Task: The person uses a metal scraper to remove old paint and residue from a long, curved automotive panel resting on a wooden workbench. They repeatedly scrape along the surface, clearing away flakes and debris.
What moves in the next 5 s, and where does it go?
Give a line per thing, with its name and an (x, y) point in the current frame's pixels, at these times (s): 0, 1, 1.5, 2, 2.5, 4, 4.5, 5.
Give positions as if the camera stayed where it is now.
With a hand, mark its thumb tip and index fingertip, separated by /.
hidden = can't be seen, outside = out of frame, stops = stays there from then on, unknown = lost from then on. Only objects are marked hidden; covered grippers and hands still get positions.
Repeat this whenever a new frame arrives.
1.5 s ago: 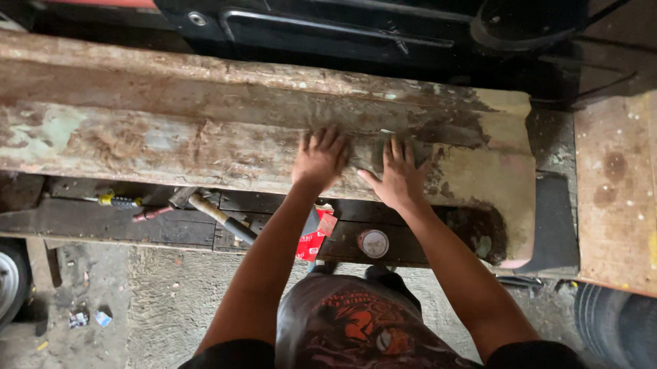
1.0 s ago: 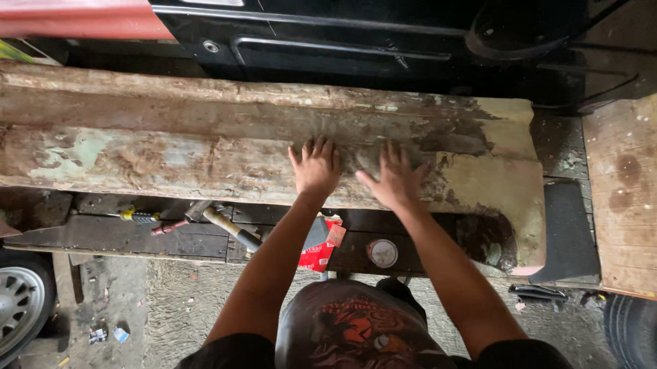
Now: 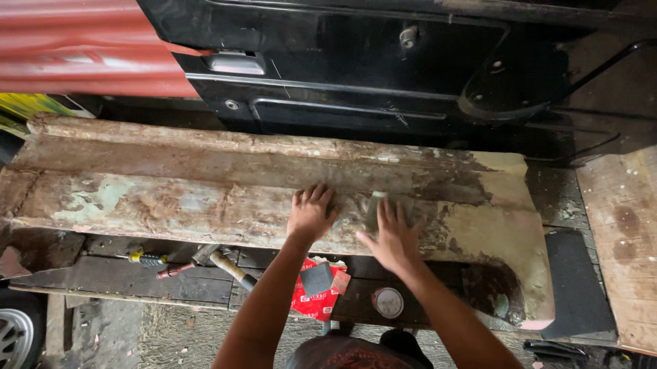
folded grey sandpaper piece: (381, 210) (385, 211) (379, 221) (369, 229) (364, 226) (357, 205) (396, 202) (380, 207)
right hand: (357, 232)/(383, 200) (357, 233)/(386, 202) (354, 250)/(378, 217) (341, 260)/(367, 219) (340, 259)/(363, 217) (332, 228)/(357, 194) (363, 216)/(392, 192) (353, 230)/(381, 200)

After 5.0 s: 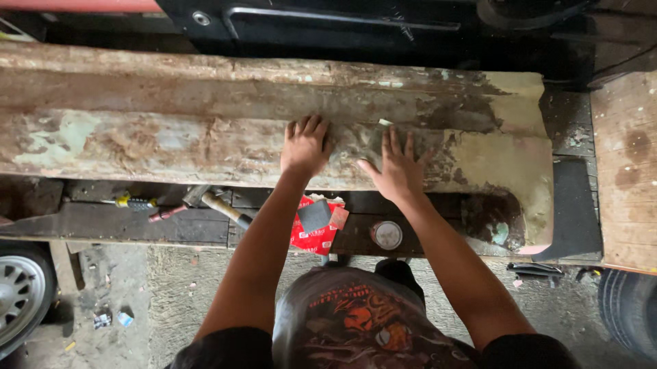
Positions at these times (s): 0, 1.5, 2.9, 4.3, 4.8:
folded grey sandpaper piece: (388, 138) (361, 138) (372, 172) (418, 167) (408, 168)
left hand: (331, 139)/(326, 119) (320, 161)/(306, 126) (319, 160)/(306, 128) (358, 145)/(353, 123) (357, 145)/(350, 124)
right hand: (359, 164)/(389, 131) (336, 175)/(355, 132) (356, 208)/(372, 164) (408, 189)/(411, 164) (396, 176)/(405, 154)

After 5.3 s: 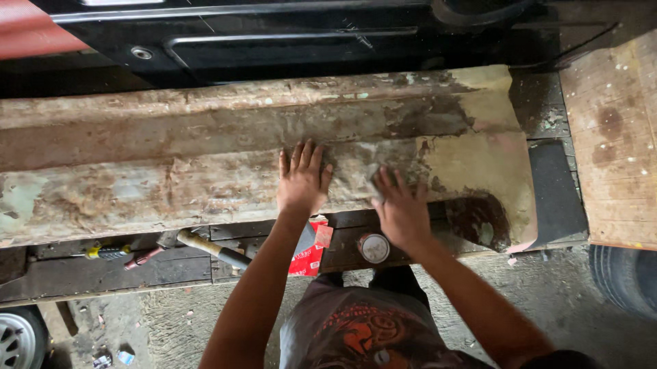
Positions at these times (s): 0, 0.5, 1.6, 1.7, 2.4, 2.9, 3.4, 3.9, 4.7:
folded grey sandpaper piece: (386, 181) (373, 168) (400, 156) (399, 171) (488, 217) (496, 221) (503, 229) (503, 217) (502, 232)
left hand: (329, 167)/(318, 145) (327, 167)/(316, 144) (324, 170)/(315, 147) (324, 170)/(315, 147) (413, 211)/(420, 183) (438, 207)/(435, 168) (433, 222)/(436, 180) stops
right hand: (374, 198)/(378, 172) (362, 182)/(361, 158) (390, 173)/(401, 155) (387, 191)/(395, 167) (486, 243)/(480, 214) (503, 250)/(495, 228) (504, 251)/(493, 230) (507, 246)/(497, 224) (504, 249)/(492, 225)

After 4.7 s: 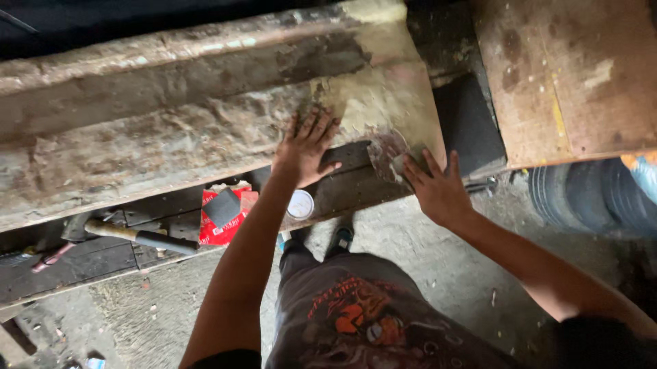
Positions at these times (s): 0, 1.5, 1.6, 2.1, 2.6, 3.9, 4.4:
folded grey sandpaper piece: (409, 166) (405, 128) (404, 131) (415, 144) (439, 144) (413, 85) (391, 76)
left hand: (341, 165)/(338, 119) (340, 165)/(339, 116) (341, 164)/(339, 116) (344, 162)/(341, 116) (347, 158)/(338, 111) (327, 110)/(300, 81) (325, 108)/(296, 84)
right hand: (412, 182)/(400, 161) (403, 153)/(408, 133) (401, 154)/(405, 132) (408, 159)/(411, 135) (437, 158)/(443, 137) (405, 108)/(410, 83) (383, 91)/(387, 68)

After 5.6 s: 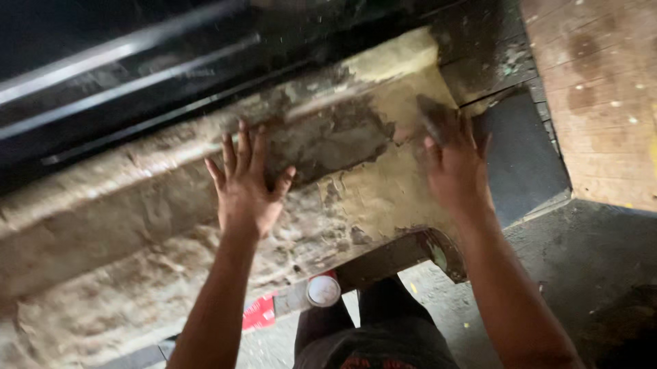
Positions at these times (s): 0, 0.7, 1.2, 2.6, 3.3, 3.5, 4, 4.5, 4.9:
folded grey sandpaper piece: (435, 116) (404, 92) (429, 93) (423, 72) (429, 59) (430, 46) (419, 62) (418, 64) (429, 51)
left hand: (297, 169)/(261, 127) (304, 170)/(281, 135) (306, 168)/(283, 135) (338, 130)/(305, 89) (338, 126)/(304, 87) (338, 125)/(305, 86) (347, 127)/(315, 81) (353, 126)/(332, 79) (353, 126)/(332, 79)
right hand: (424, 138)/(422, 111) (419, 117)/(394, 102) (432, 111)/(410, 83) (405, 69)/(421, 45) (424, 32)/(422, 43) (423, 47)/(430, 26) (405, 56)/(418, 29) (401, 83)/(421, 61) (414, 52)/(412, 56)

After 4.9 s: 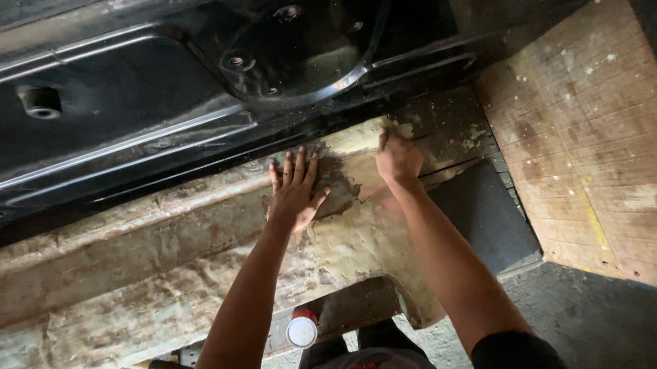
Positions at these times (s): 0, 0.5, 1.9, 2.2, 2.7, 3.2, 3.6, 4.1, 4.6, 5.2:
folded grey sandpaper piece: (392, 134) (393, 133) (397, 128) (404, 119) (383, 111) (357, 124) (382, 110) (356, 130) (353, 121) (355, 129)
left hand: (329, 188)/(314, 153) (329, 187)/(314, 153) (333, 183)/(318, 150) (331, 183)/(316, 150) (331, 183)/(317, 150) (331, 183)/(317, 150) (331, 180)/(308, 147) (294, 185)/(272, 150) stops
right hand: (379, 135)/(381, 137) (381, 125)/(383, 130) (382, 118)/(385, 134) (382, 117)/(384, 138) (365, 114)/(374, 129) (348, 123)/(354, 128) (355, 119)/(359, 126) (345, 134)/(354, 138) (341, 122)/(349, 127) (349, 131)/(346, 118)

